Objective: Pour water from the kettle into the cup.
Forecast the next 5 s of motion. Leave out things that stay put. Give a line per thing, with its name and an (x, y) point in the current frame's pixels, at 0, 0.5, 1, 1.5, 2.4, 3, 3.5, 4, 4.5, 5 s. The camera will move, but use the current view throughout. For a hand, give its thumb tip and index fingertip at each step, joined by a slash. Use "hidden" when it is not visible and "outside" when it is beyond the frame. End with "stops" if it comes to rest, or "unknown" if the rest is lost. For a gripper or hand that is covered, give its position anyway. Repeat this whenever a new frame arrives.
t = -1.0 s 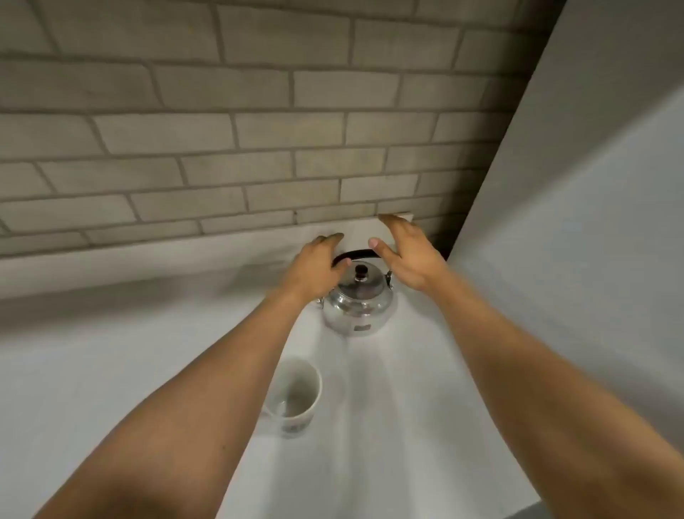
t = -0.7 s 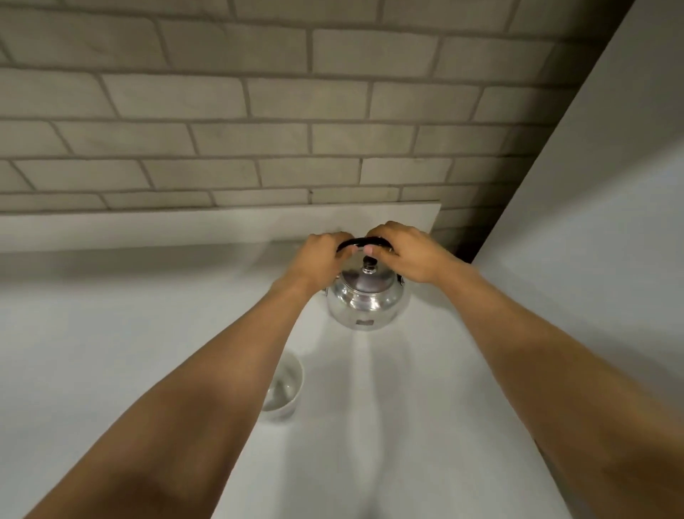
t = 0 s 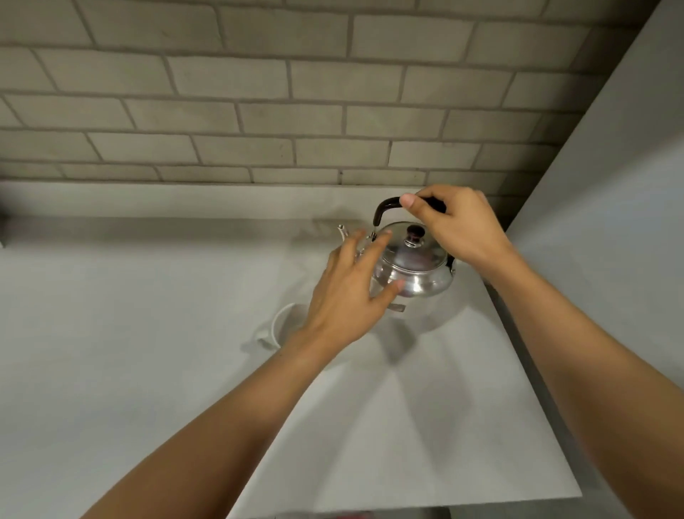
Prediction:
silver kettle with black handle: (411, 264) (423, 356) (405, 355) (406, 339) (419, 335) (425, 327) stops
left hand: (401, 279)/(387, 231) (415, 360)/(401, 311) (396, 357)/(378, 307) (393, 340)/(372, 295) (399, 336)/(378, 295) (400, 329)/(378, 289) stops
right hand: (405, 194)/(407, 205) (408, 263)/(418, 277) (347, 272)/(368, 274) (306, 270)/(335, 266) (299, 282)/(335, 270) (300, 276)/(335, 266) (299, 276)/(336, 265) (298, 273)/(335, 262) (297, 275)/(334, 263) (295, 277)/(330, 259)

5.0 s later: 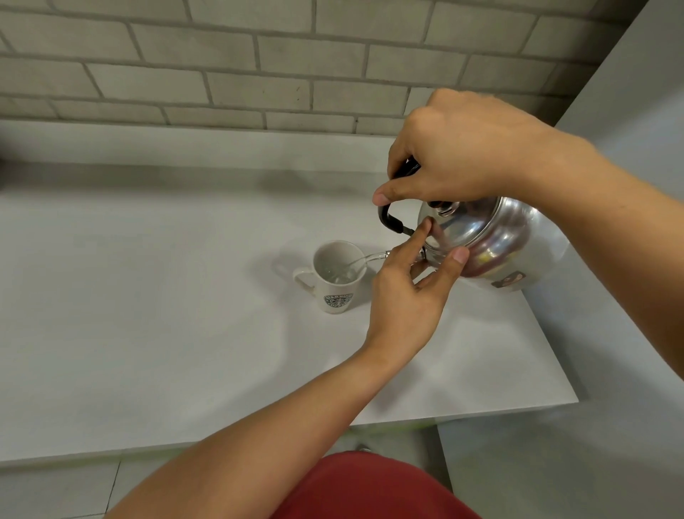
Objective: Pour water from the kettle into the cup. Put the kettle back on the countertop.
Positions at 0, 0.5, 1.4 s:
silver kettle with black handle: (491, 234) (454, 262) (458, 230)
left hand: (454, 246)/(422, 215) (438, 271)/(415, 234) (424, 178)/(428, 167)
right hand: (366, 194)/(392, 183) (400, 195)/(417, 194) (484, 156)/(468, 150)

